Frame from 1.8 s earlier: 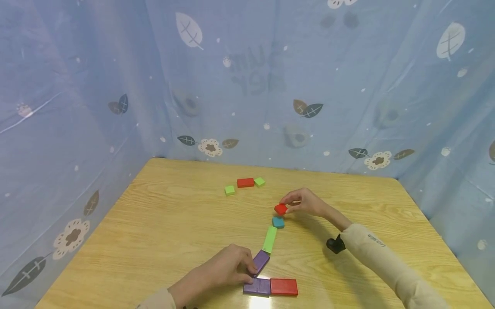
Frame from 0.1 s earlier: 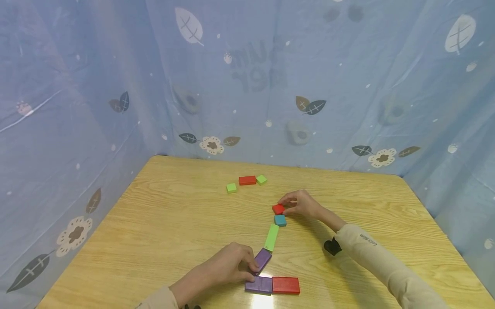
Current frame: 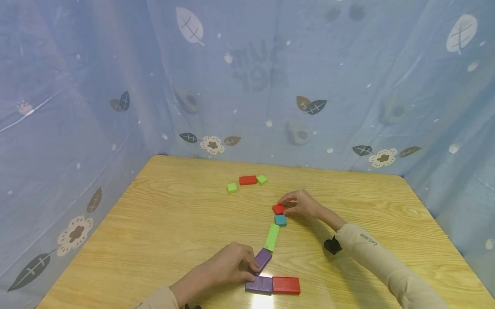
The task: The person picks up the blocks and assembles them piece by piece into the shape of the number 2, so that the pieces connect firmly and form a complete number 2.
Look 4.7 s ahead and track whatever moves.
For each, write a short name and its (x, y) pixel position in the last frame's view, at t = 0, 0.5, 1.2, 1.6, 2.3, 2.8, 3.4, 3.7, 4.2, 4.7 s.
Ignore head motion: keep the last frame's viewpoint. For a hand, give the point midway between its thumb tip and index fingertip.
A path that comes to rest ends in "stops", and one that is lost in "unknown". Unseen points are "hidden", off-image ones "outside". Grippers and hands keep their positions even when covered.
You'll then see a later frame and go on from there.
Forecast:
small green square block: (262, 179) (262, 179) (262, 179) (262, 179) (262, 179) (262, 179) (263, 179) (269, 171) (268, 176) (265, 189)
right hand: (282, 211) (281, 210) (282, 206) (291, 178) (281, 167) (268, 175) (265, 179) (271, 172) (271, 179) (268, 192)

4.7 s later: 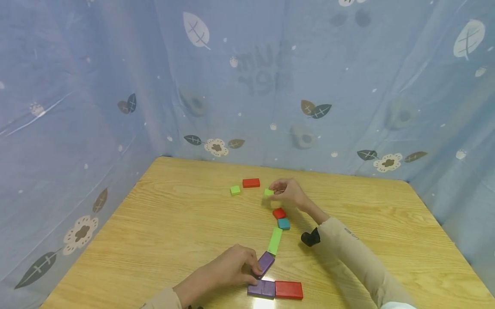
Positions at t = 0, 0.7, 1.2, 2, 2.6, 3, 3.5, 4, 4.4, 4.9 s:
small green square block: (268, 192) (269, 205) stops
red rectangular block: (251, 183) (251, 183) (251, 183) (251, 183) (251, 183) (251, 183) (252, 183) (261, 177) (258, 184) (254, 203)
right hand: (271, 195) (271, 207) (271, 207) (275, 198) (272, 177) (262, 180) (260, 181) (269, 177) (267, 185) (260, 203)

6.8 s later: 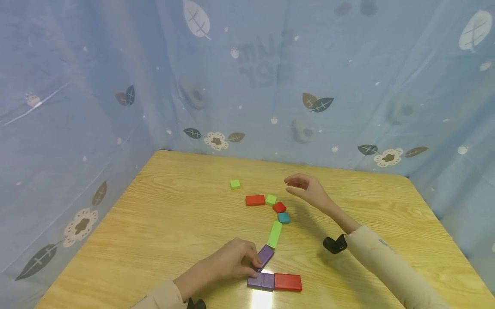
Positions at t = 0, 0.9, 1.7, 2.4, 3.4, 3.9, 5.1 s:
small green square block: (235, 184) (235, 184) (235, 184) (235, 184) (236, 185) (218, 180) (234, 199)
left hand: (261, 275) (261, 277) (262, 275) (231, 170) (236, 187) (220, 181) (235, 202)
right hand: (287, 188) (297, 284) (296, 287) stops

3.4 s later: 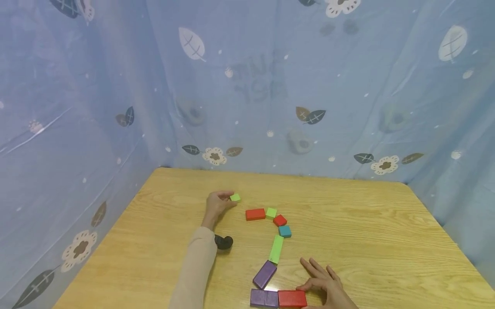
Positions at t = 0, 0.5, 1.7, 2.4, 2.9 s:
small green square block: (235, 197) (218, 193) (234, 212) (239, 217) (240, 217)
left hand: (236, 200) (219, 195) (235, 215) (240, 220) (241, 221)

